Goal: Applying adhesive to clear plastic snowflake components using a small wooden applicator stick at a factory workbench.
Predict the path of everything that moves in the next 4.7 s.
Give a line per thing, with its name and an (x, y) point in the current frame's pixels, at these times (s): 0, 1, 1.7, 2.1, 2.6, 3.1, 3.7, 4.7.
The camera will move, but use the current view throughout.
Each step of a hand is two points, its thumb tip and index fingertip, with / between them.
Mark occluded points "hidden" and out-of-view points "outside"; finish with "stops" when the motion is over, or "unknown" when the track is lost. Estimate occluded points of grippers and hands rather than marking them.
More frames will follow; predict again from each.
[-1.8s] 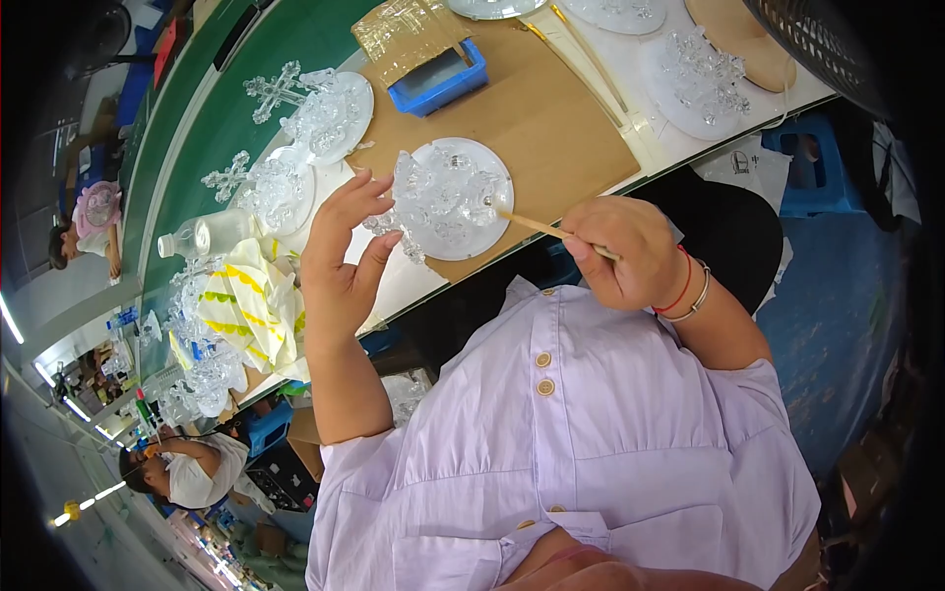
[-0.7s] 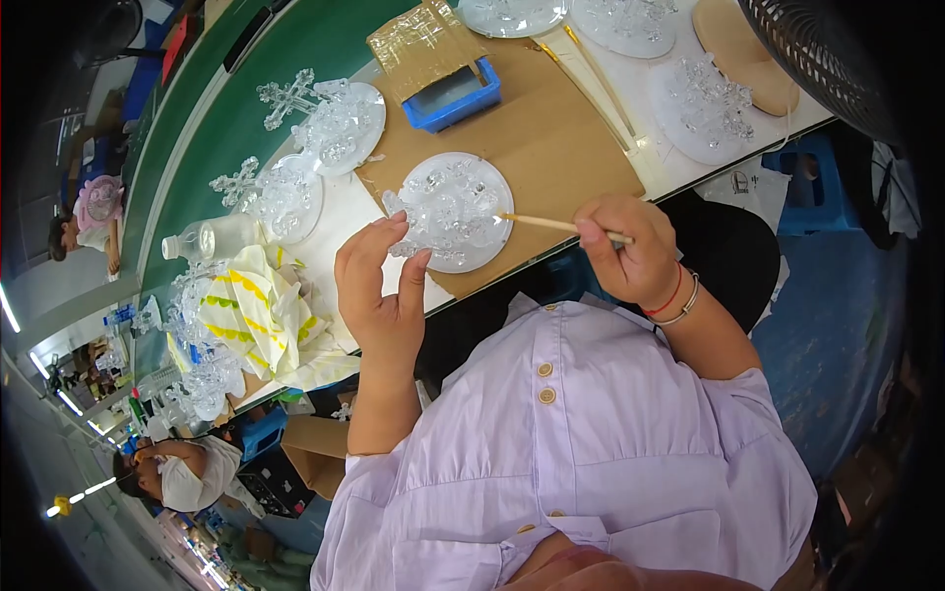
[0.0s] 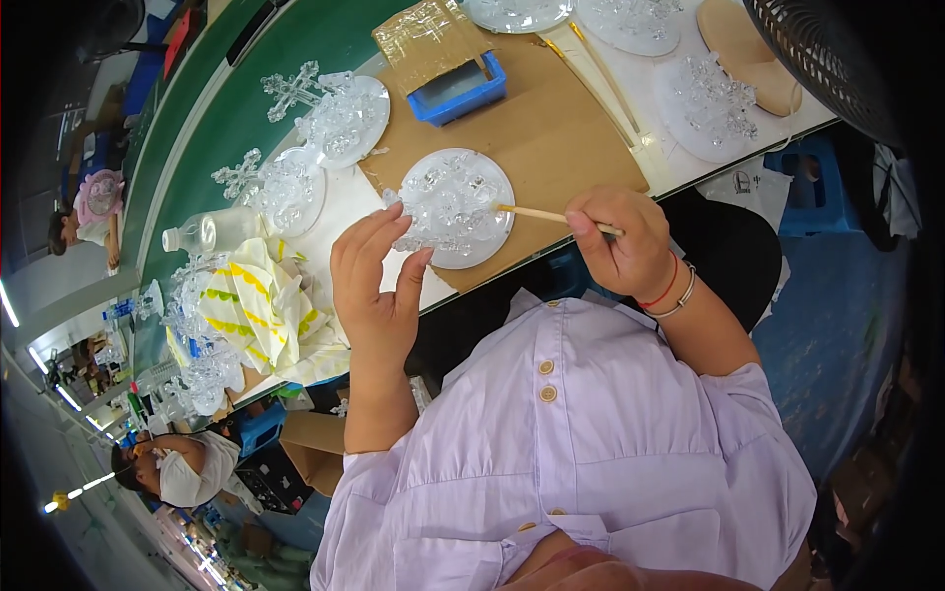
wooden applicator brush: (558, 217) (564, 200) (571, 220) (560, 219) (539, 60) (478, 63) (573, 178) (555, 209)
left hand: (429, 247)/(406, 220) (438, 233)/(430, 218) (466, 216)/(445, 198) (448, 234)/(423, 203) (461, 248)/(440, 223) unknown
right hand: (573, 213)/(583, 214) (583, 192)/(591, 193) (596, 231)/(604, 221) (581, 229)/(583, 223) (560, 44)/(573, 48) (477, 50)/(493, 49) (600, 177)/(604, 170) (569, 214)/(575, 210)

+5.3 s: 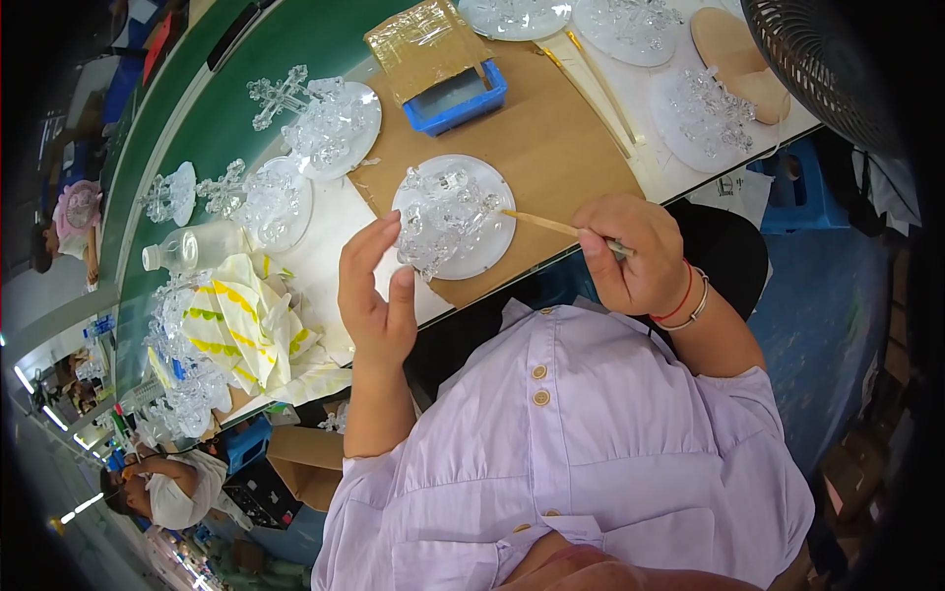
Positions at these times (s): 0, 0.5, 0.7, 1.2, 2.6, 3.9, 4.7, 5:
wooden applicator brush: (564, 229) (589, 197) (590, 174) (580, 204) (648, 218) (459, 77) (559, 180) (540, 185)
clear cross ornament on white round base: (453, 216) (461, 216) (475, 205) (472, 203) (477, 212) (444, 211) stops
clear cross ornament on white round base: (174, 194) (174, 194) (174, 194) (174, 194) (321, 277) (322, 265) stops
left hand: (414, 261)/(400, 232) (436, 253)/(425, 236) (458, 245)/(447, 233) (436, 247)/(431, 230) (251, 311)/(246, 290) (475, 247)/(452, 225) (446, 259)/(438, 239) (445, 261)/(435, 246)
right hand: (586, 231)/(587, 228) (617, 196)/(621, 192) (615, 170)/(621, 166) (600, 192)/(605, 191) (704, 229)/(701, 221) (460, 71)/(472, 60) (584, 175)/(591, 163) (563, 178)/(568, 167)

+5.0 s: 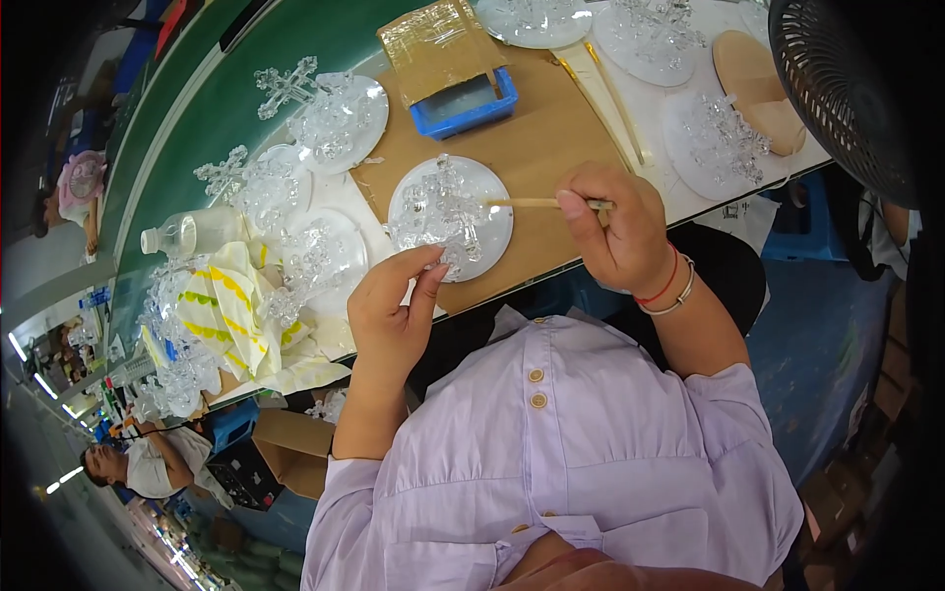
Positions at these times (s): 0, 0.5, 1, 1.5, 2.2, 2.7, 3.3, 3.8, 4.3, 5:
wooden applicator brush: (543, 202) (536, 189) (528, 176) (539, 196) (548, 237) (558, 206) (566, 226) (562, 254) (579, 222) (587, 265)
clear cross ornament on white round base: (450, 217) (451, 217) (450, 217) (450, 217) (454, 220) (456, 221) (457, 223) (463, 223) (466, 223) (474, 222)
left hand: (441, 267)/(433, 252) (441, 268)/(433, 254) (442, 268)/(434, 253) (442, 268)/(434, 253) (448, 267)/(441, 249) (456, 267)/(449, 249) (457, 266)/(450, 249) (466, 267)/(456, 250) (476, 260)/(466, 246) (499, 254)/(489, 242)
right hand: (567, 198)/(573, 188) (558, 186)/(561, 178) (546, 172)/(552, 167) (561, 188)/(567, 183) (569, 234)/(573, 228) (583, 207)/(588, 200) (588, 225)/(593, 222) (575, 252)/(582, 249) (601, 222)/(604, 219) (607, 262)/(612, 263)

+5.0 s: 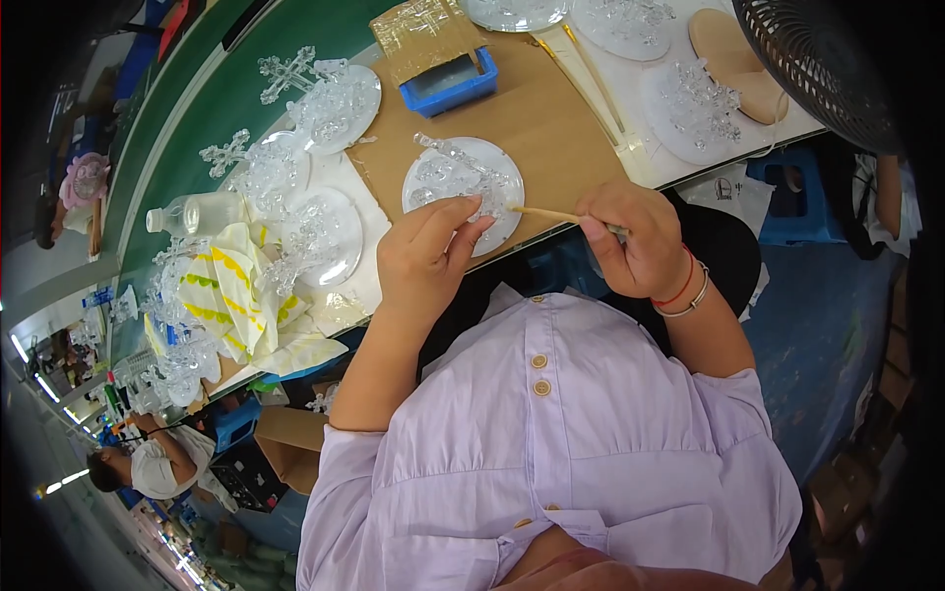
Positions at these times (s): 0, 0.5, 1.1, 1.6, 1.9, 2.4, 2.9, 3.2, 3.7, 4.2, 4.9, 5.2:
wooden applicator brush: (569, 217) (561, 180) (682, 246) (814, 365) (812, 393) (828, 360) (813, 216) (750, 176) (808, 191) (688, 103) outside (561, 7)
clear cross ornament on white round base: (462, 192) (463, 194) (472, 227) (488, 285) outside (456, 390) (187, 2) outside outside stops
clear cross ornament on white round base: (124, 306) (124, 306) (124, 306) (124, 306) (124, 306) (124, 306) (124, 306) (124, 306) (124, 306) (124, 306) (137, 235) (166, 210)
left hand: (486, 218)/(475, 204) (479, 221)/(473, 204) (462, 146)/(458, 121) (455, 118)/(453, 75) (351, 477)/(144, 501) (330, 157)/(294, 106) unknown
right hand: (588, 214)/(593, 214) (581, 179)/(587, 174) (747, 255)/(738, 247) (846, 425)/(845, 405) (842, 449)/(843, 430) (860, 434)/(863, 412) (868, 358)/(873, 304) (820, 303)/(829, 252) (826, 325)/(849, 309) (787, 265)/(783, 207) (706, 107)/(670, 44) (640, 118)/(611, 56)

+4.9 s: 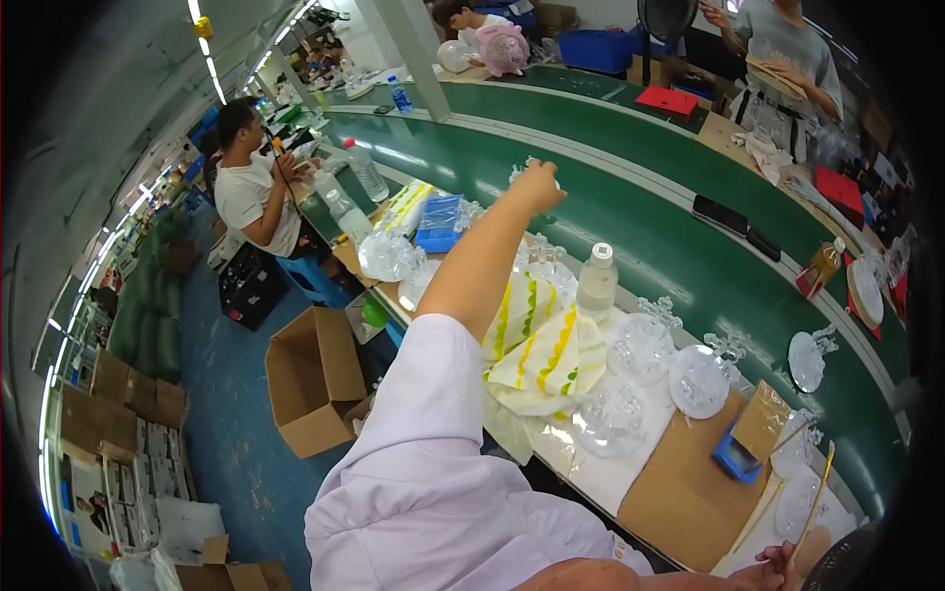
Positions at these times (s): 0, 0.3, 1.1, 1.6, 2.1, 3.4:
wooden applicator brush: (812, 510) (796, 508) (780, 566) (752, 586) (796, 509) (759, 451)
clear cross ornament on white round base: (524, 176) (534, 193) (585, 84) (644, 476) (670, 475) (635, 496)
left hand: (559, 194)/(550, 171) (526, 166)/(521, 140) (594, 64)/(585, 48) (679, 471)/(704, 478) (660, 492)/(677, 460) (660, 475)/(670, 465)
right hand: (776, 586)/(793, 558) (761, 570)/(780, 539) outside outside (815, 535)/(815, 526) (765, 447)/(769, 452)

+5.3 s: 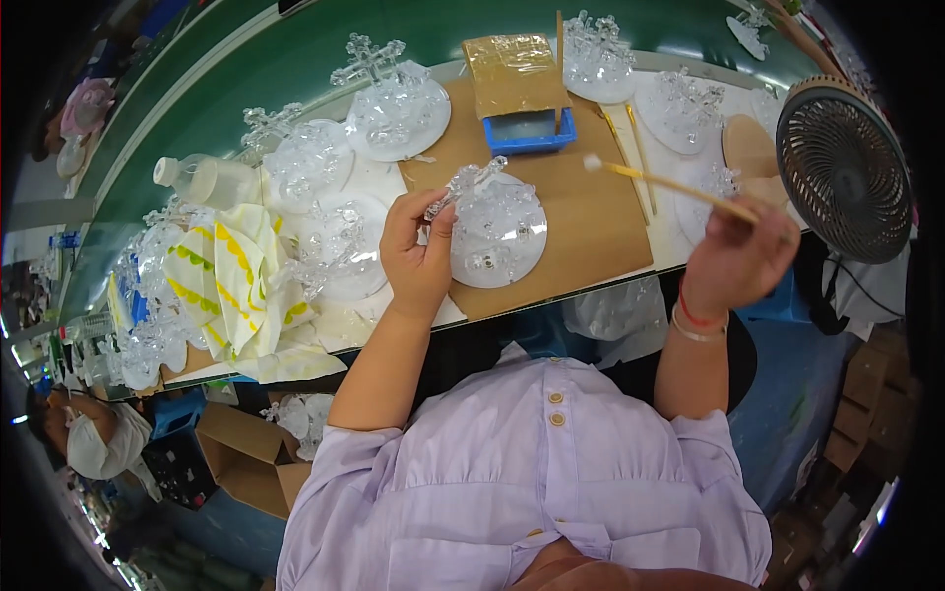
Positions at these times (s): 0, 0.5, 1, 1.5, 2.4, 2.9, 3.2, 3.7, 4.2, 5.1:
wooden applicator brush: (682, 189) (598, 286) (560, 272) (540, 259) (537, 254) (493, 265) (500, 267) (504, 208) (542, 216) (554, 199)
left hand: (453, 209)/(444, 195) (437, 229)/(424, 204) (435, 230)/(429, 211) (445, 228)/(438, 213) (450, 224)/(443, 208) (458, 223)/(451, 204) (455, 221)/(449, 204) (456, 221)/(449, 206) (455, 224)/(448, 207) (451, 228)/(441, 212)
right hand: (783, 219)/(762, 207) (626, 308)/(636, 293) (572, 298)/(588, 292) (555, 294)/(573, 286) (554, 272)/(569, 256) (498, 319)/(527, 308) (503, 313)/(529, 304) (506, 217)/(522, 212) (565, 220)/(573, 215) (555, 194)/(577, 199)

